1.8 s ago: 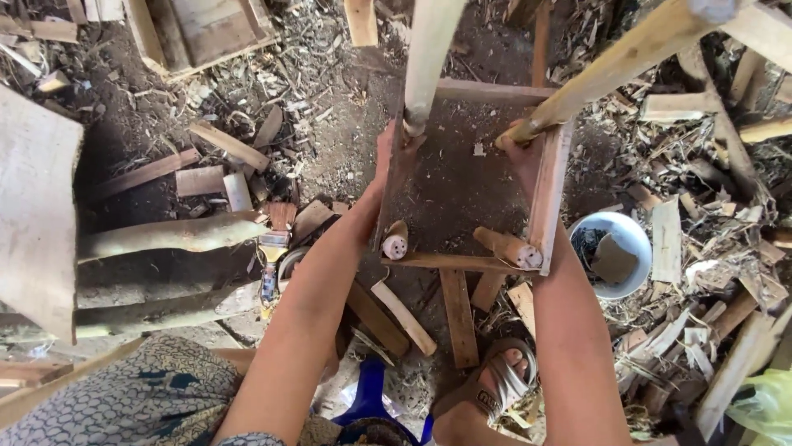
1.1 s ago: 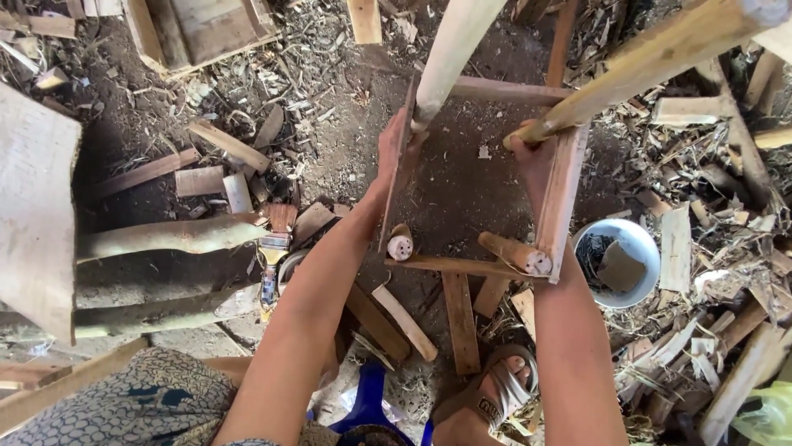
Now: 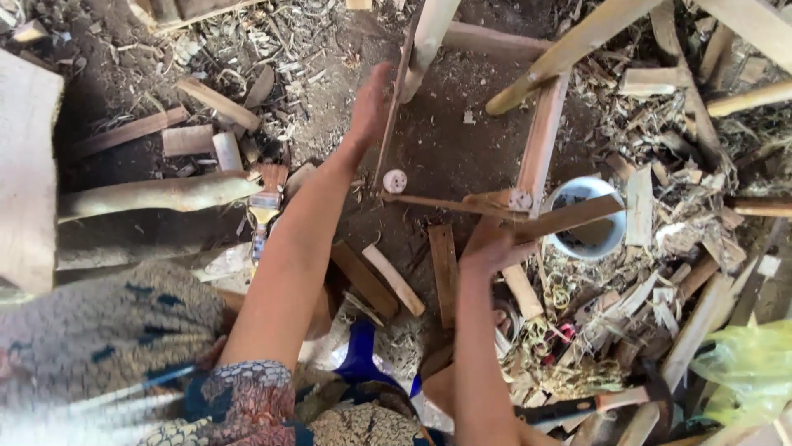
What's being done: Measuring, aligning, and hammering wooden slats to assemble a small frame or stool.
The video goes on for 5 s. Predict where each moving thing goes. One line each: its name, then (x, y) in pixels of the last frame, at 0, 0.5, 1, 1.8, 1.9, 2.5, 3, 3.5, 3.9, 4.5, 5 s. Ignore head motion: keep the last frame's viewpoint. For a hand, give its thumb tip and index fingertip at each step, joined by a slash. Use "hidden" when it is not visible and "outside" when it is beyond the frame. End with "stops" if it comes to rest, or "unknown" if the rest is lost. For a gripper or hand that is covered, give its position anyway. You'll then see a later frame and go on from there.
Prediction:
wooden chair frame: (473, 121) (480, 114) (476, 125) (487, 127) (491, 131) (488, 129) (484, 123) stops
thin brown wooden slat: (557, 221) (472, 244) (595, 195) (626, 172) (636, 180) (640, 173) (639, 254) (468, 256) (426, 248) (486, 144) (474, 147)
left hand: (400, 93)/(392, 67) (400, 123)/(391, 101) (389, 223)/(389, 189) (361, 151)/(348, 141) (408, 93)/(366, 56) (460, 34)/outside (449, 44)/outside (445, 54)/outside (443, 48)/outside (432, 49)/outside (442, 49)/outside
right hand: (508, 219)/(534, 220) (443, 268)/(459, 257) (562, 230)/(575, 225) (554, 216)/(575, 206) (560, 220)/(576, 211) (567, 219)/(572, 212) (583, 274)/(588, 260) (439, 281)/(458, 268) (410, 271)/(428, 257) (476, 176)/(494, 152) (469, 187)/(481, 168)

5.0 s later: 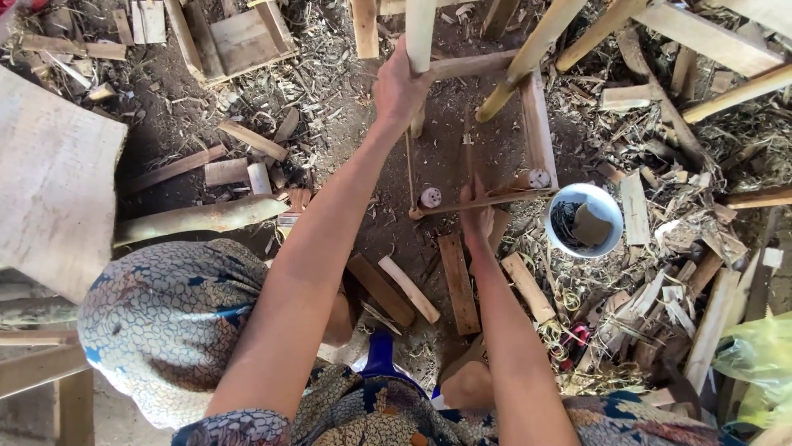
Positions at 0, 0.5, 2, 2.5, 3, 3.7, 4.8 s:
thin brown wooden slat: (469, 155) (431, 164) (427, 165) stops
left hand: (434, 72)/(416, 32) (431, 72)/(411, 30) (427, 76)/(410, 34) (424, 75)/(405, 32) (411, 97)/(385, 92) (383, 56)/(399, 46) (396, 44)/(405, 55)
right hand: (468, 188)/(478, 173) (437, 198)/(437, 190) (435, 206)/(429, 205) (431, 211)/(427, 190) (432, 209)/(430, 185) (429, 205)/(429, 181) (432, 197)/(430, 175)

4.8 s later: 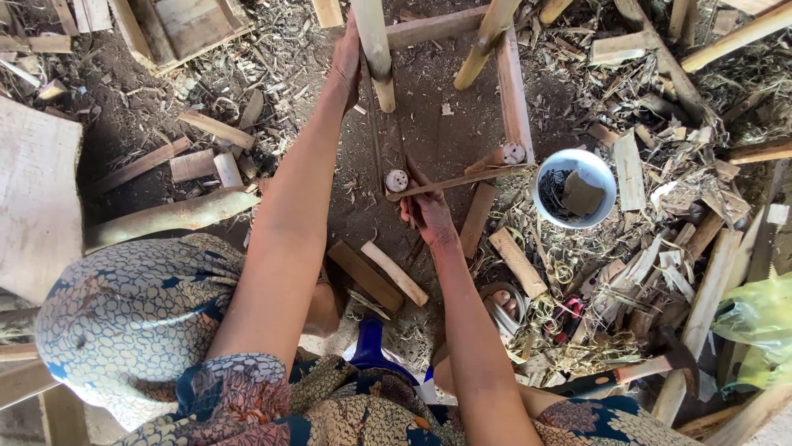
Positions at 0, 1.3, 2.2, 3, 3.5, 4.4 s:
wooden chair frame: (445, 105) (460, 114) (458, 110) (445, 108) (425, 115) (377, 114)
thin brown wooden slat: (401, 142) (414, 169) hidden hidden (386, 151) (379, 156)
left hand: (356, 15)/(373, 26) (403, 130)/(361, 64) (394, 133)/(359, 63) (384, 127)/(353, 59) (382, 140)/(324, 70) (373, 147)/(310, 102)
right hand: (411, 184)/(408, 160) (413, 193)/(410, 164) (450, 220)/(439, 216) (510, 136)/(506, 133) (477, 142)/(492, 118) (412, 137)/(452, 101)

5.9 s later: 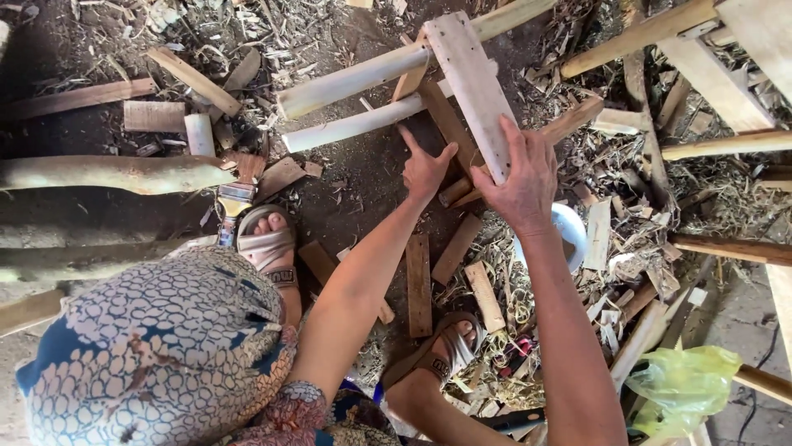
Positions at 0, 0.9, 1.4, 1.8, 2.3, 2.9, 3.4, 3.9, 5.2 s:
wooden chair frame: (452, 118) (460, 134) (473, 135) (473, 135) (464, 137) (470, 139) (469, 138) (471, 138) (466, 133)
thin brown wooden slat: (450, 129) (457, 162) (474, 184) (471, 193) (468, 204) (464, 218) (464, 214) (465, 216) hidden
left hand: (456, 145)/(402, 128) (453, 169)/(449, 142) (339, 213)/(349, 206) (363, 159)/(384, 129) (359, 152)/(374, 126) (384, 139)/(372, 124) (402, 154)/(402, 126) (420, 158)/(446, 126) (426, 158)/(456, 132)
right hand: (473, 165)/(502, 114) (513, 259)/(523, 226) (520, 219)/(528, 193) (522, 198)/(527, 173) (507, 185)/(505, 163) (510, 185)/(519, 175) (495, 205)/(503, 191) (491, 206)/(501, 195) (475, 215)/(489, 208)

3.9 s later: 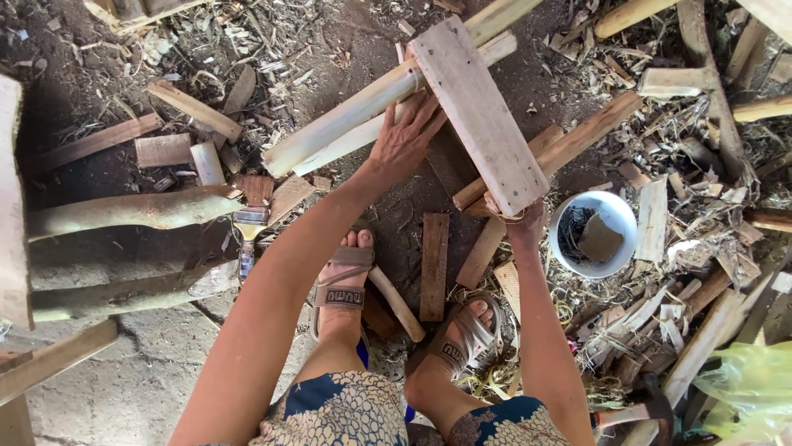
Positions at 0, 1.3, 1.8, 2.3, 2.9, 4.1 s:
left hand: (422, 146)/(446, 108) (427, 147)/(459, 113) (433, 154)/(455, 119) (428, 157)/(455, 122) stops
right hand: (507, 192)/(521, 177) (493, 199)/(509, 190) (497, 203)/(510, 192) (499, 203)/(510, 191) (509, 295)/(515, 279) (581, 217)/(582, 216)

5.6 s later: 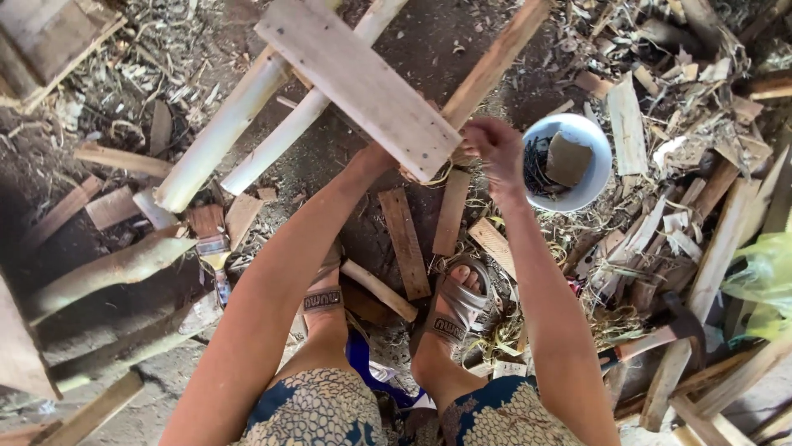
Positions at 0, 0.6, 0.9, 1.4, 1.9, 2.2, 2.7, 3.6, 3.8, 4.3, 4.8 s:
wooden chair frame: (359, 93) (354, 88) (352, 87) (349, 78) (338, 68) (335, 71) (333, 72) (329, 75) stops
claw hammer: (625, 351) (625, 351) (625, 351) (625, 351) (635, 343) (622, 346) (601, 323) (505, 198) stops
left hand: (409, 143)/(433, 121) (414, 150)/(436, 127) (417, 151)/(439, 128) (425, 147)/(447, 125) (425, 152)/(448, 132) (422, 153)/(443, 130) (416, 154)/(435, 130) (414, 155)/(426, 128) (413, 156)/(425, 129) (409, 157)/(419, 129) (408, 154)/(416, 125)
right hand: (465, 129)/(465, 126) (438, 124)/(438, 125) (473, 142)/(468, 140) (512, 310)/(509, 300) (586, 348)/(607, 365) (608, 337)/(606, 339) (571, 323)/(573, 327) (484, 199)/(483, 184) stops

